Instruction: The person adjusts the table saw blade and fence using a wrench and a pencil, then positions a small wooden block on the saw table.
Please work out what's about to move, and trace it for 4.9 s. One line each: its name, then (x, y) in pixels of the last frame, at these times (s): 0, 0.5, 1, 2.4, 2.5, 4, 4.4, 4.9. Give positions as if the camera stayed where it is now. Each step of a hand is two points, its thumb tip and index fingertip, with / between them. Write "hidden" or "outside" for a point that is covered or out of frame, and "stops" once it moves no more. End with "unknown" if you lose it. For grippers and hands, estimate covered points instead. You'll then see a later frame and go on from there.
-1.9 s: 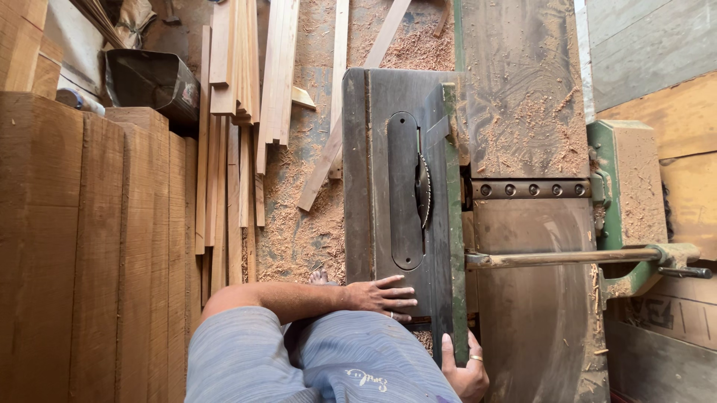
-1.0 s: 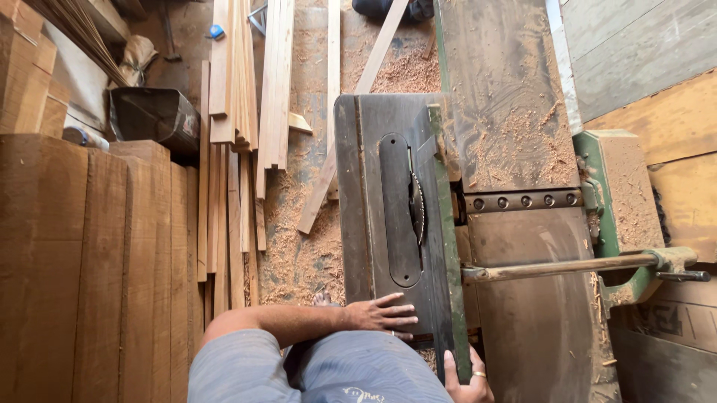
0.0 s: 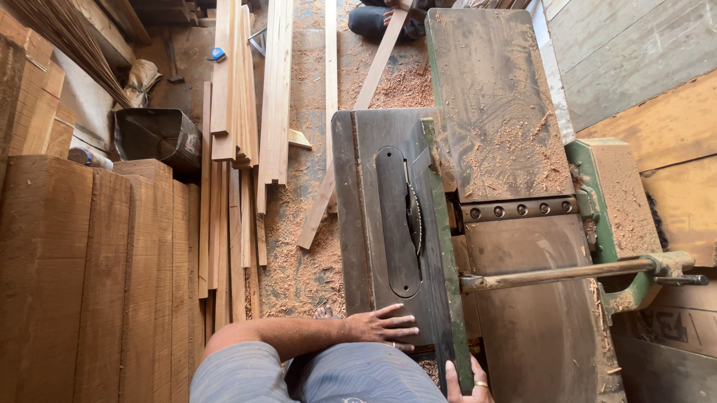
left hand: (381, 361)/(411, 350) (382, 359)/(411, 348) (388, 343)/(415, 337) (445, 394)/(454, 380) outside/(464, 396) outside outside outside
right hand: (451, 365)/(466, 351) (450, 363)/(467, 350) (450, 352)/(470, 342) (482, 380)/(497, 366) (485, 380)/(501, 367) outside outside outside

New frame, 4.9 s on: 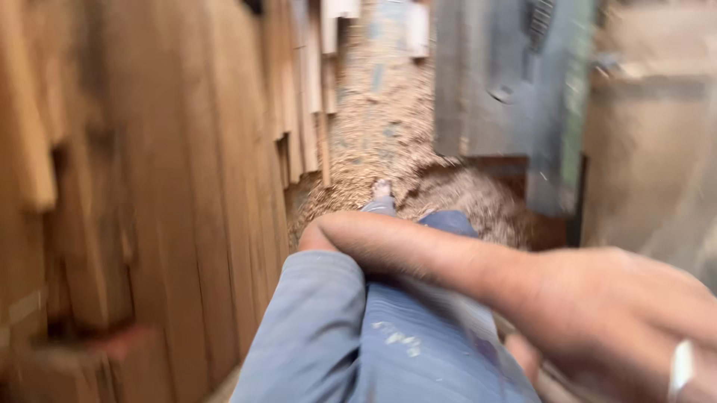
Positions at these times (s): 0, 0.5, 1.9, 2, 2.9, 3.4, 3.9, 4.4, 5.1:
flat rectangular wooden block: hidden hidden (79, 278) (79, 278) (88, 254) (73, 316) (115, 268) (309, 177) (377, 204)
left hand: (650, 338)/outside (346, 236)/(338, 233) (131, 298)/(121, 308) (110, 293)/(99, 306) (120, 253)/(82, 264) (107, 338)/(124, 317) (142, 299)/(150, 291) (301, 219)/(302, 206) (368, 202)/(372, 190)
right hand: (573, 257)/(581, 253) (487, 155)/(508, 124) (470, 115)/(490, 107) (472, 116)/(492, 108) unknown

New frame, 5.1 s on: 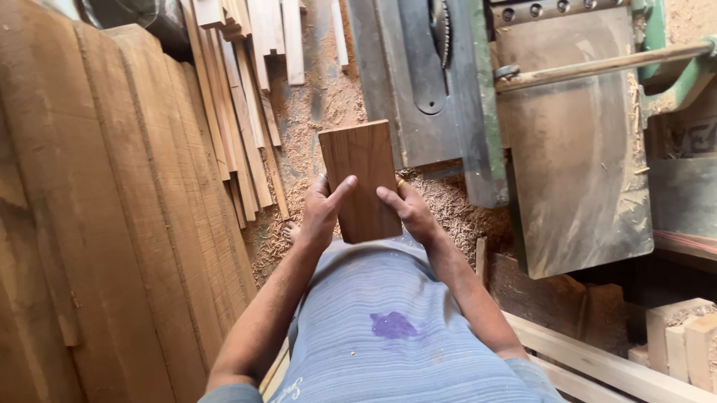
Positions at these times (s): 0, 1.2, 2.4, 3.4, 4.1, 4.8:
flat rectangular wooden block: (361, 181) (389, 122) (415, 133) (391, 112) (392, 117) (388, 118)
left hand: (352, 180)/(353, 170) (377, 111)/(374, 117) (403, 126)/(393, 142) (376, 102)/(366, 119) stops
right hand: (381, 191)/(373, 185) (469, 96)/(472, 93) (462, 94)/(463, 93) (464, 96)/(464, 96) stops

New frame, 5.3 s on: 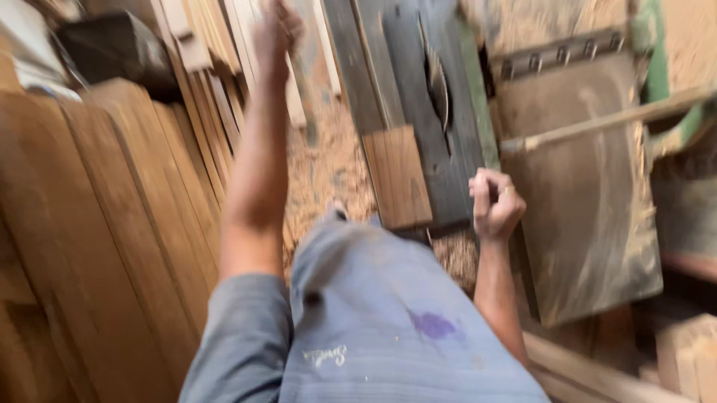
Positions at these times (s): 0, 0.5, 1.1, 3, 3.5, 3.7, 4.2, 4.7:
small wooden stick: hidden hidden hidden hidden hidden outside (387, 15) (433, 162)
left hand: (274, 9)/(292, 19) (326, 29)/(331, 35) (392, 101)/(386, 104) outside/(347, 7) (325, 0)/(339, 6) outside (390, 32)/outside (422, 163)/(424, 148)

